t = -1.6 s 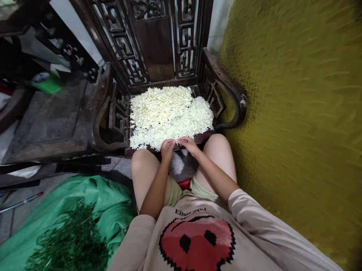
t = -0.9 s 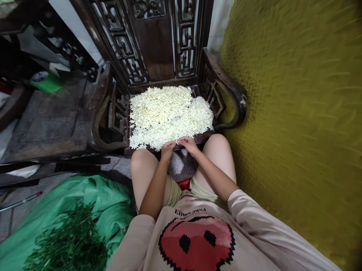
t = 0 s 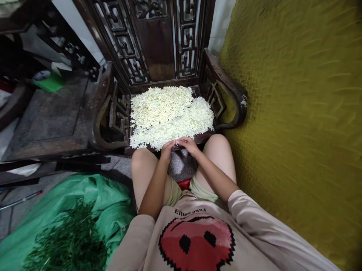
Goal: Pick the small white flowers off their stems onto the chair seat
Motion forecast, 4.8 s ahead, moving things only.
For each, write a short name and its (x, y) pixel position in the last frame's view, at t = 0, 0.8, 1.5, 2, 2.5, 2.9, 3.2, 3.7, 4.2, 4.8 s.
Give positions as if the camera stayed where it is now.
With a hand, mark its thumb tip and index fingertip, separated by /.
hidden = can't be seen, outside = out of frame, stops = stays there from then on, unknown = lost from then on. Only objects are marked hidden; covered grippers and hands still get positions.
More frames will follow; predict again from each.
left hand: (176, 140)/(176, 141) (176, 140)/(176, 142) (176, 142)/(176, 143) (161, 140)/(163, 141) (178, 142)/(176, 141) (176, 141)/(174, 142) (177, 142)/(175, 142) (176, 141)/(175, 142) (173, 141)/(175, 145) (156, 129)/(154, 125)
right hand: (177, 142)/(177, 141) (177, 142)/(178, 141) (175, 144)/(175, 144) (182, 138)/(181, 140) (179, 140)/(179, 141) (178, 142)/(178, 142) (178, 142)/(179, 142) (178, 141)/(179, 143) (184, 136)/(184, 137) (180, 141)/(179, 142)

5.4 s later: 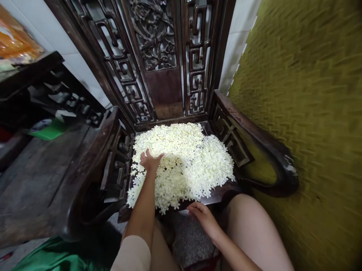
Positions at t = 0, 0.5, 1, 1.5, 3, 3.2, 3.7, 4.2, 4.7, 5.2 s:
handful of cream-white flowers: hidden (149, 154) (140, 151) (141, 161) outside outside outside outside outside outside
left hand: (161, 153)/(148, 149) (155, 151)/(145, 148) (146, 147)/(139, 145) (150, 158)/(145, 154) outside outside outside outside outside outside
right hand: (189, 206)/(188, 210) (189, 210)/(188, 213) (189, 212)/(188, 215) (189, 210)/(188, 214) outside outside outside outside outside unknown

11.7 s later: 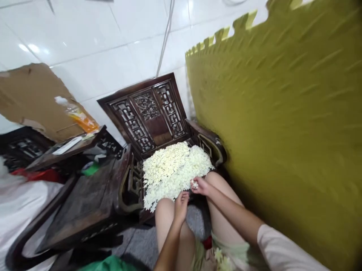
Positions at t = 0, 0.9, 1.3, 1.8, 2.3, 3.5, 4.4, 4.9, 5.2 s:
handful of cream-white flowers: (223, 261) (223, 261) (223, 261) (223, 261) (223, 261) (223, 261) (220, 262) (213, 262) (214, 260)
small white flower: hidden (187, 192) (191, 186) (190, 216) (197, 208) (205, 244) (209, 238) (224, 244) (227, 239)
left hand: (191, 197)/(192, 197) (186, 192)/(187, 189) (183, 190)/(184, 188) (184, 191)/(184, 189) (181, 194)/(180, 195) (169, 182)/(168, 182) (214, 266)/(206, 243) (192, 241)/(193, 240) (202, 249)/(202, 249)

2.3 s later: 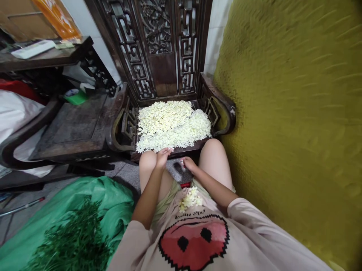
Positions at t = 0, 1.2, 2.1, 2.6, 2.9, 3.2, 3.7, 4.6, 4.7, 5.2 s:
handful of cream-white flowers: (191, 198) (191, 198) (193, 197) (187, 197) (189, 196) (189, 204) (192, 193) (198, 194) (197, 191) (194, 188)
small white flower: (183, 162) (185, 186) (189, 183) (201, 189) (205, 186) (210, 184) (205, 177) (207, 174) (210, 171) (206, 171)
left hand: (172, 148)/(170, 149) (161, 135)/(159, 136) (189, 200)/(186, 186) (176, 183)/(176, 183) (183, 190)/(183, 189) (178, 199)/(176, 190) (180, 196)/(181, 192) (203, 201)/(197, 182) (203, 200)/(196, 183) (194, 181)/(197, 179)
right hand: (183, 162)/(181, 161) (183, 183)/(180, 185) (186, 179)/(184, 181) (201, 203)/(193, 188) (201, 198)/(198, 187) (208, 195)/(202, 183) (207, 183)/(199, 176) (205, 178)/(202, 171) (207, 176)/(205, 169) (204, 175)/(202, 168)

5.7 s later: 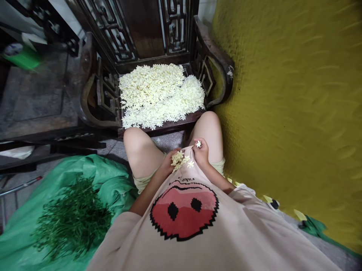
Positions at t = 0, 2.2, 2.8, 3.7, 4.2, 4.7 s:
small white flower: (199, 144) (176, 153) hidden hidden hidden hidden
right hand: (195, 148)/(195, 141) (170, 158)/(175, 156) (177, 157)/(180, 153) (179, 153)/(182, 149) (180, 151)/(183, 148) (180, 150)/(183, 147)

